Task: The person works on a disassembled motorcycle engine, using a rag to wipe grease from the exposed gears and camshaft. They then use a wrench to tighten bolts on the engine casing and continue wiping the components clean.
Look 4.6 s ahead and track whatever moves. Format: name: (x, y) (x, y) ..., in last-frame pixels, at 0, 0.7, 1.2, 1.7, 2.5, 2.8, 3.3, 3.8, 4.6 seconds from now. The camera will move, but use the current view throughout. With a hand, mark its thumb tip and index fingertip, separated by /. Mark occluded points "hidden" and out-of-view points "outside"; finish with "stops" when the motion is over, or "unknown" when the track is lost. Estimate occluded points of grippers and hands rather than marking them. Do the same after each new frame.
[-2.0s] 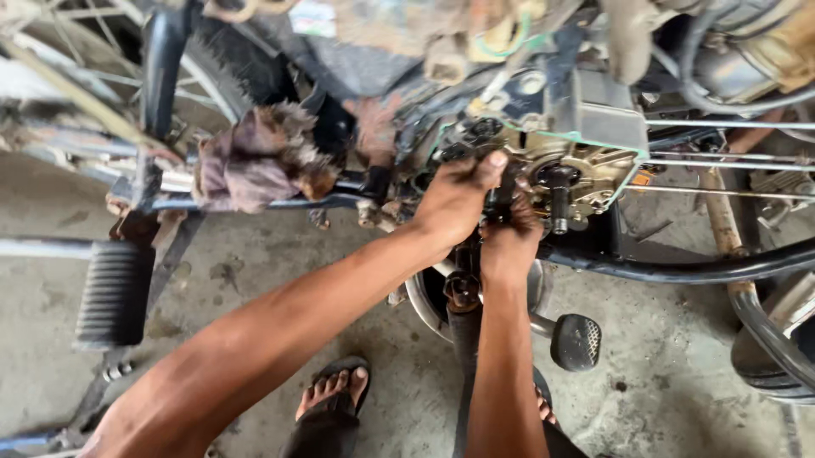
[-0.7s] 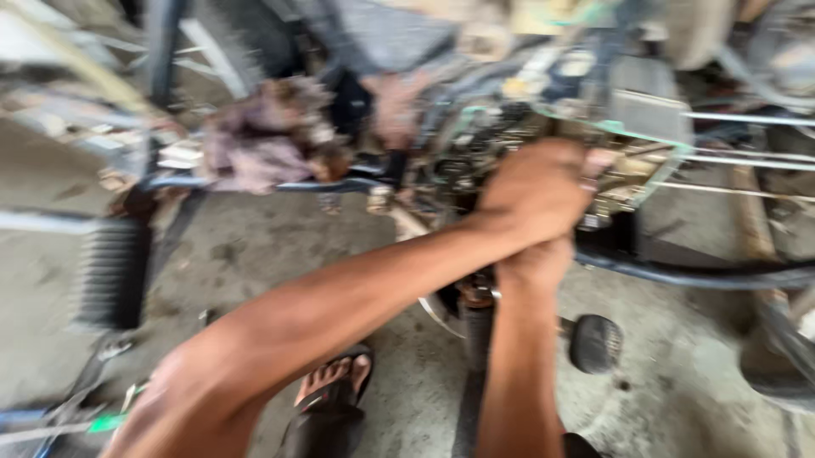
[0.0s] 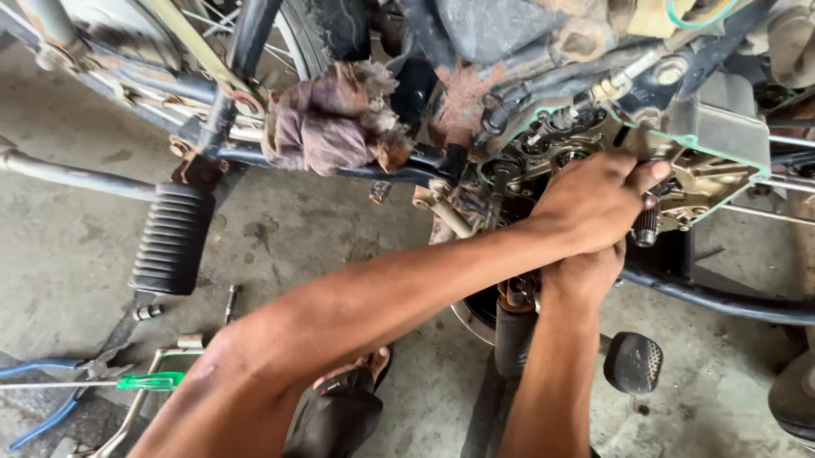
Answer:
dark steel gear-shift linkage arm: hidden hidden (594, 190) (597, 190) (597, 190) (602, 226) (633, 212) (619, 206) hidden
left hand: (627, 197)/(626, 200) (620, 183)/(614, 187) (599, 153)/(581, 170) (477, 293)/(482, 267) (559, 258)/(535, 214) (570, 281)/(561, 239) (576, 322)/(580, 279) (586, 286)/(595, 234) (638, 163)/(631, 161)
right hand: (590, 213)/(592, 188) (563, 217)/(569, 206) (543, 236)/(574, 188) (608, 311)/(584, 269) (607, 387)/(599, 353) (618, 278)/(609, 250) (595, 261)/(603, 242) (594, 246)/(597, 219) (560, 162)/(587, 142)

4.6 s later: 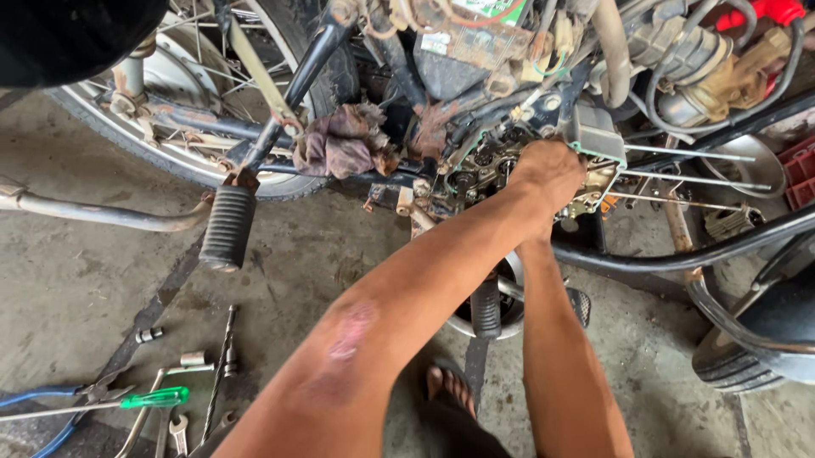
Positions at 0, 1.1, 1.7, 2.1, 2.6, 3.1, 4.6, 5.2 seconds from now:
left hand: (559, 177)/(554, 176) (546, 185)/(547, 169) (583, 189)/(539, 200) (543, 181)/(516, 182) (566, 194)/(544, 203) (564, 193)/(551, 190) (539, 198)/(527, 185) (573, 202)/(564, 209)
right hand: (505, 181)/(523, 167) (498, 194)/(519, 175) (492, 202)/(536, 185) (492, 200)/(531, 187) (500, 208)/(520, 197) (508, 206)/(519, 197) (492, 214)/(497, 210) (498, 223)/(508, 215)

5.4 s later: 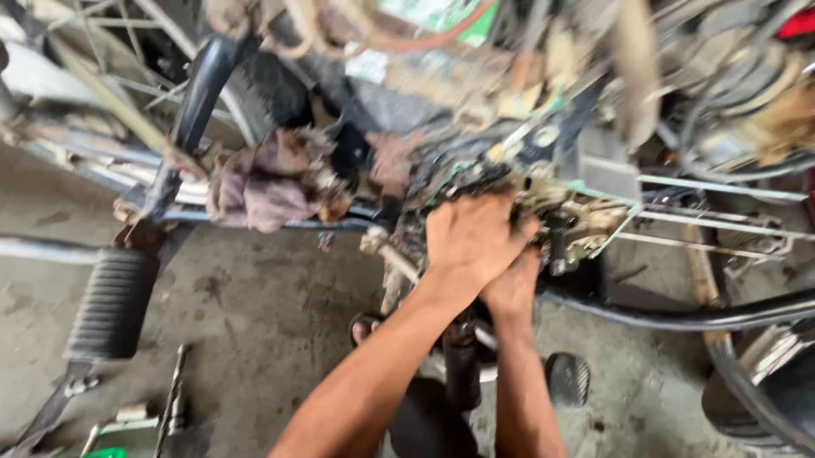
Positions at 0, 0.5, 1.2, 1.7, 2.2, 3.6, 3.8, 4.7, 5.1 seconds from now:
greasy purple rag: (275, 179) (275, 179) (275, 179) (275, 179) (275, 179) (275, 179) (275, 179) (443, 322) (450, 236)
left hand: (534, 227)/(515, 224) (536, 225)/(512, 221) (559, 227)/(553, 242) (549, 225)/(533, 214) (510, 218)/(487, 199) (155, 423)/(156, 364) (222, 348)/(217, 288) (415, 283)/(431, 273) (209, 113)/(263, 113)
right hand: (481, 234)/(494, 222) (478, 238)/(480, 230) (492, 240)/(504, 231) (485, 239)/(497, 233) (481, 325)/(503, 294) (669, 456)/(670, 431) (705, 414)/(710, 379) (503, 328)/(493, 321) (758, 316)/(731, 303)

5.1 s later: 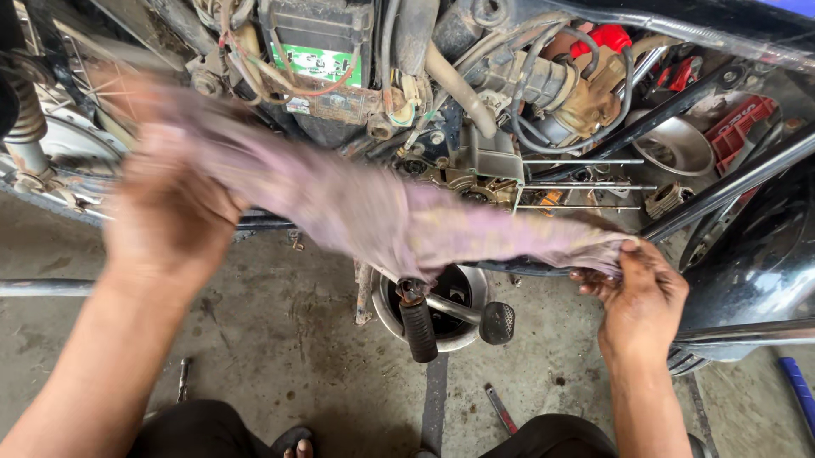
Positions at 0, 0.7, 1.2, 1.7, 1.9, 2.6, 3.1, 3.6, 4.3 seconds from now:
greasy purple rag: (382, 216) (336, 229) (449, 270) (500, 304) (520, 297) (423, 298) (421, 258) (484, 268) (561, 265)
left hand: (199, 147)/(236, 144) (324, 169)/(389, 161) (472, 236)/(498, 233) (546, 316)/(545, 301) (518, 269)/(518, 264) (449, 237)/(479, 236) (404, 209)/(436, 201) (494, 248)/(524, 253) (546, 315)/(590, 282)
right hand: (621, 249)/(605, 244) (497, 284)/(492, 241) (476, 237)/(456, 208) (515, 233)/(492, 196) (498, 255)/(480, 216) (459, 218)/(447, 254) (483, 185)/(474, 206) (526, 228)/(528, 212) (640, 237)/(613, 225)

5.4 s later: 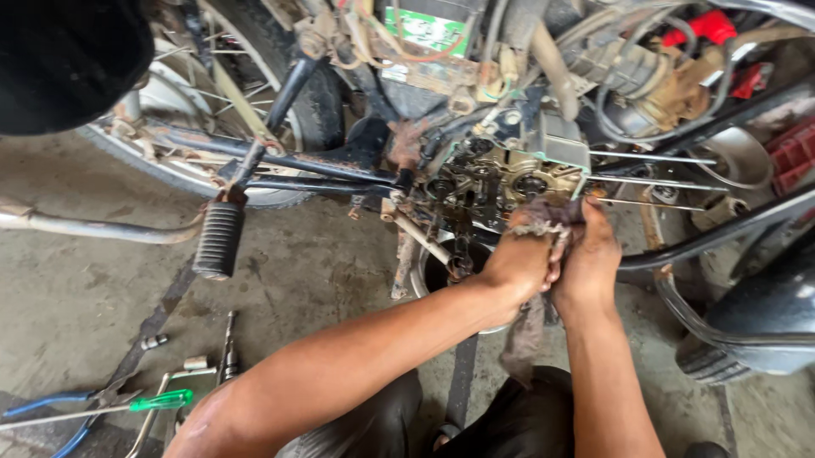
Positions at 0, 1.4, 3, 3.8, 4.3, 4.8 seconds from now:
greasy purple rag: (541, 254) (574, 244) (381, 159) stops
dark steel gear-shift linkage arm: (490, 195) (490, 195) (490, 195) (490, 195) (490, 195) (475, 202)
left hand: (557, 235)/(560, 252) (584, 243)/(594, 262) outside/(672, 230) unknown

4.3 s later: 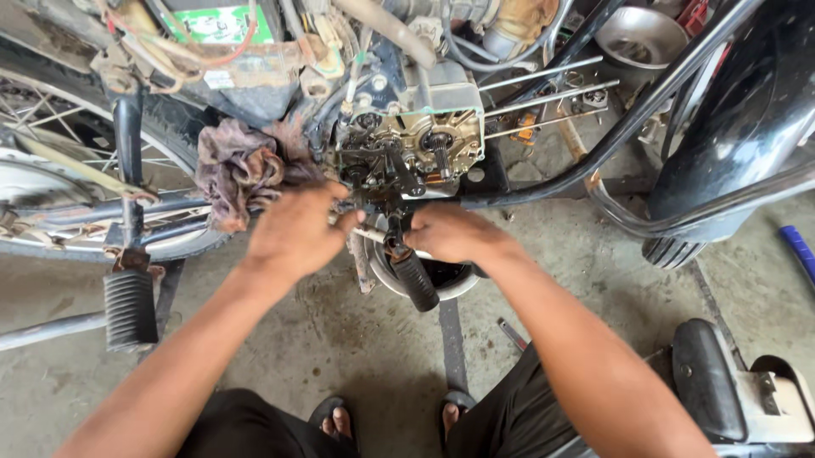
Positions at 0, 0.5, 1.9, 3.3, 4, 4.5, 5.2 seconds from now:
left hand: (358, 216)/(340, 195) (402, 192)/(375, 182) (425, 165)/(419, 173) (426, 170)/(423, 171) (385, 154)/(390, 166) (393, 151)/(396, 167) (367, 155)/(371, 166)
right hand: (411, 239)/(424, 242) (428, 199)/(431, 168) (403, 180)/(414, 179) (401, 183)/(411, 178) (397, 190)/(396, 187) (405, 185)/(405, 195) (406, 185)/(398, 188)

